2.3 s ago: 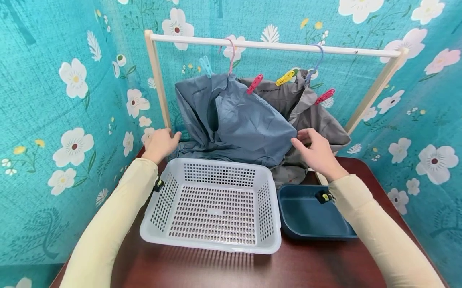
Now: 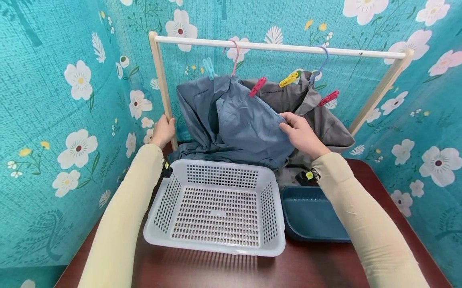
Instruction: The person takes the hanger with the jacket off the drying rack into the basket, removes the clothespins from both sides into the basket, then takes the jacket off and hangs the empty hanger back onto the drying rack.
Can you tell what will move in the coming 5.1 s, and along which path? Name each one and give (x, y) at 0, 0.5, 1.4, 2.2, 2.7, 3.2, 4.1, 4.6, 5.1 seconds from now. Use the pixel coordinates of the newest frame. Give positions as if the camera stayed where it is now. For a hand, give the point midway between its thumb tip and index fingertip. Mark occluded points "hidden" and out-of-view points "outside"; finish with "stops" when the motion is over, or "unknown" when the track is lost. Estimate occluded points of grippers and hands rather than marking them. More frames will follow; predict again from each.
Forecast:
blue-gray jacket: (243, 123) (247, 121) (252, 119) (247, 123) (251, 130) (253, 140) (251, 150) stops
pink hanger: (235, 70) (240, 66) (249, 59) (237, 68) (251, 79) (255, 99) (249, 118) stops
red clothespin: (258, 86) (265, 81) (276, 76) (267, 81) (279, 91) (284, 110) (277, 126) (276, 128) (277, 130)
light blue clothespin: (209, 68) (213, 63) (221, 59) (207, 71) (221, 79) (225, 101) (220, 122) (218, 125) (219, 126)
left hand: (176, 120) (176, 121) (176, 121) (175, 121) (176, 121) (176, 120) (191, 129) (212, 138) (212, 140)
right hand: (281, 120) (289, 116) (301, 110) (298, 113) (307, 121) (312, 138) (307, 151) stops

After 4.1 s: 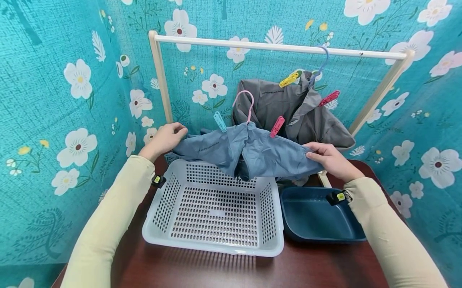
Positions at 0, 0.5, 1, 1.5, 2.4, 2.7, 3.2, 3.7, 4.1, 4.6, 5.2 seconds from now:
pink hanger: (249, 118) (247, 120) (248, 121) (249, 124) (251, 127) (251, 127) (251, 127) (251, 127) (249, 124) (245, 120) (242, 115)
red clothespin: (277, 126) (276, 129) (277, 130) (277, 133) (278, 136) (277, 137) (278, 136) (282, 135) (295, 141) (306, 158) (298, 187)
light blue clothespin: (220, 122) (218, 125) (219, 126) (220, 128) (221, 131) (221, 131) (222, 131) (222, 131) (220, 129) (217, 126) (214, 122)
left hand: (191, 129) (211, 138) (212, 140) (213, 142) (215, 144) (215, 144) (215, 143) (215, 144) (213, 143) (211, 141) (209, 137)
right hand: (307, 152) (306, 153) (307, 153) (304, 155) (287, 132) (284, 129) (284, 129) (289, 128) (301, 135) (310, 152) (301, 180)

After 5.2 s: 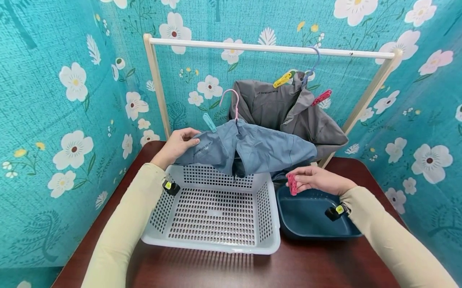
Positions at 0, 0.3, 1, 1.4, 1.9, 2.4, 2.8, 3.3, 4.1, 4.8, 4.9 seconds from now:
blue-gray jacket: (247, 148) (246, 148) (247, 149) (247, 149) (247, 150) (248, 151) (250, 151) (249, 152) (244, 155) (238, 158) (238, 158)
pink hanger: (237, 115) (236, 114) (237, 116) (238, 117) (238, 118) (240, 118) (242, 119) (243, 121) (247, 125) (254, 113) (255, 113)
red clothespin: (292, 185) (290, 195) (287, 205) (286, 208) stops
light blue clothespin: (209, 122) (208, 121) (210, 122) (210, 123) (211, 124) (212, 125) (214, 126) (216, 127) (219, 131) (223, 133) (223, 134)
left hand: (205, 138) (204, 136) (205, 138) (205, 139) (205, 139) (207, 139) (209, 140) (210, 142) (213, 146) (216, 148) (216, 148)
right hand: (296, 178) (292, 188) (289, 200) (289, 203) (290, 206) (293, 204) (294, 199) (290, 182) (266, 148) (240, 130) (237, 129)

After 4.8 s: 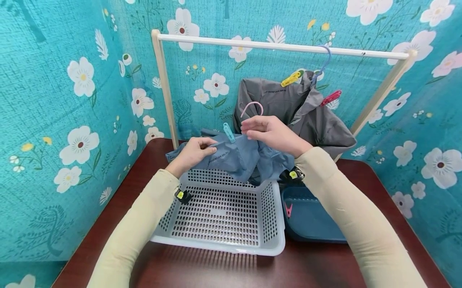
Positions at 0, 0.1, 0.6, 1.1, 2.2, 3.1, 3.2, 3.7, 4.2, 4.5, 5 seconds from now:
blue-gray jacket: (244, 158) (244, 158) (243, 160) (243, 161) (246, 161) (251, 153) (252, 153) (254, 151) stops
pink hanger: (261, 112) (262, 112) (264, 117) (267, 120) (259, 118) (251, 123) (251, 123) (248, 122) stops
light blue clothespin: (229, 132) (229, 133) (231, 135) (233, 137) (239, 145) (274, 163) (277, 166) (293, 182) (299, 197) (299, 201) (298, 209)
right hand: (247, 129) (245, 128) (233, 129) (232, 132) (242, 136) (276, 153) (278, 156) (294, 173) (300, 189) (301, 196) (300, 203)

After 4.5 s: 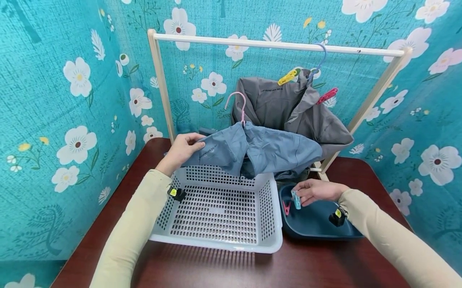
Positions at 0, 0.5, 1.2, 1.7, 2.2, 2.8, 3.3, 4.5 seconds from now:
pink hanger: (243, 118) (243, 118) (244, 117) (243, 117) (243, 118) (244, 119) (239, 120) (234, 122)
light blue clothespin: (296, 199) (295, 207) stops
left hand: (210, 141) (210, 141) (210, 140) (210, 140) (209, 139) (210, 140) (208, 136) (220, 134)
right hand: (299, 194) (298, 201) (298, 205) (302, 193) (300, 166) (287, 138) (289, 139) (293, 133)

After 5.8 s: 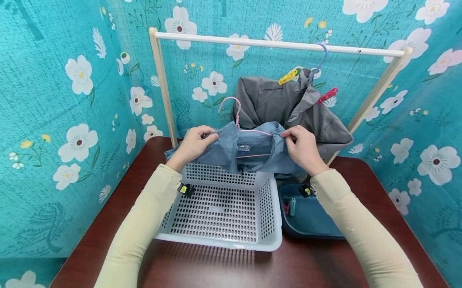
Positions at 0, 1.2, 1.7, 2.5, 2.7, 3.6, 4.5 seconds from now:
pink hanger: (238, 123) (234, 120) (229, 120) (223, 122) (224, 123) (223, 121) (213, 117)
left hand: (223, 135) (219, 133) (219, 128) (222, 130) (222, 131) (220, 128) (214, 127)
right hand: (288, 135) (291, 138) (297, 135) (302, 135) (300, 134) (300, 135) (307, 134)

